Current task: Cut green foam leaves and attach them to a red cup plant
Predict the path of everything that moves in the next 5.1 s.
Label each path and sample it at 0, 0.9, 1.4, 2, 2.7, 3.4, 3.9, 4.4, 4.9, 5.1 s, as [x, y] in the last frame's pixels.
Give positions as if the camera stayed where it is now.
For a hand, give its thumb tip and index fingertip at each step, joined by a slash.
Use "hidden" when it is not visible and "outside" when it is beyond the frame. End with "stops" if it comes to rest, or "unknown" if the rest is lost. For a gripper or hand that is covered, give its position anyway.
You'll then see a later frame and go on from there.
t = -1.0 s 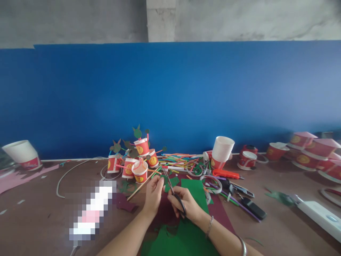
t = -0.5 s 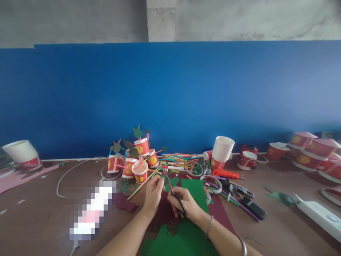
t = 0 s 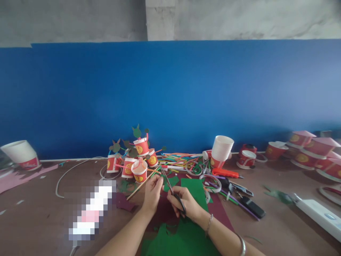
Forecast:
left hand: [163, 177]/[160, 186] [168, 182]/[164, 187] [165, 179]/[160, 188] [167, 180]/[161, 188] [166, 179]/[162, 188] [164, 179]/[160, 188] [164, 179]/[161, 188] [164, 178]/[160, 188] [168, 182]/[164, 188] [169, 183]/[165, 188]

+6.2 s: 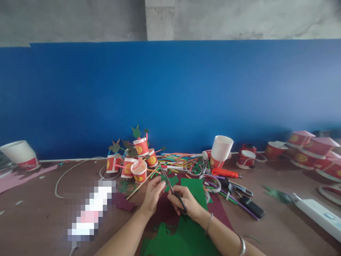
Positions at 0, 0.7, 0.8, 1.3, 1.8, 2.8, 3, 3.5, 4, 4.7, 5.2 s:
black-handled scissors: [173, 191] [173, 191] [173, 191] [173, 191] [173, 191] [173, 191] [173, 191] [172, 192] [173, 192] [185, 185] [183, 181]
small green foam leaf: [163, 178] [164, 178] [164, 179] [162, 177] [163, 177] [161, 176] [161, 176] [162, 177] [161, 177] [167, 187] hidden
left hand: [166, 181]/[161, 188] [166, 181]/[161, 188] [167, 181]/[162, 188] [164, 180]/[161, 188] [165, 181]/[163, 188] [164, 179]/[162, 186] [163, 178]/[162, 186] [164, 180]/[161, 187] [164, 179]/[161, 186] [169, 187]/[167, 195] [163, 189]/[164, 180]
right hand: [165, 197]/[171, 200] [166, 197]/[169, 198] [166, 197]/[169, 198] [165, 197]/[171, 199] [166, 197]/[170, 199] [166, 196]/[170, 200] [166, 196]/[171, 200] [166, 197]/[170, 200] [166, 197]/[171, 201] [177, 181]/[179, 182] [180, 183]/[179, 177]

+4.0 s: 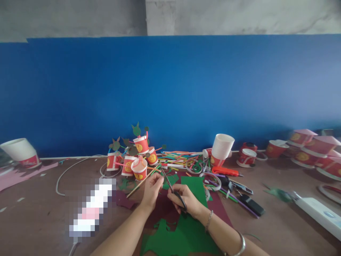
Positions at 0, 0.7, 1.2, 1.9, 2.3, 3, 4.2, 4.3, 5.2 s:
black-handled scissors: [173, 190] [185, 183] [184, 179] [183, 180] [183, 180] [178, 192] [173, 194] [173, 193] [185, 184]
small green foam leaf: [161, 175] [167, 185] hidden hidden hidden hidden hidden hidden hidden
green foam scrap: [173, 179] [173, 179] [169, 182] [169, 184] [169, 184] [164, 172] [160, 180] [159, 182] [170, 183]
left hand: [164, 177]/[161, 184] [169, 185]/[167, 193] [163, 186]/[165, 178] [166, 190]/[162, 183] [166, 190]/[162, 183] [162, 176]/[158, 173] [163, 178]/[162, 172] [162, 178]/[163, 177] [172, 181]/[172, 184]
right hand: [166, 195]/[171, 199] [177, 179]/[179, 180] [181, 181]/[180, 175] [180, 181]/[179, 176] [179, 181]/[179, 175] [171, 189]/[170, 186] [176, 196]/[169, 196] [178, 198]/[170, 197] [175, 182]/[178, 176]

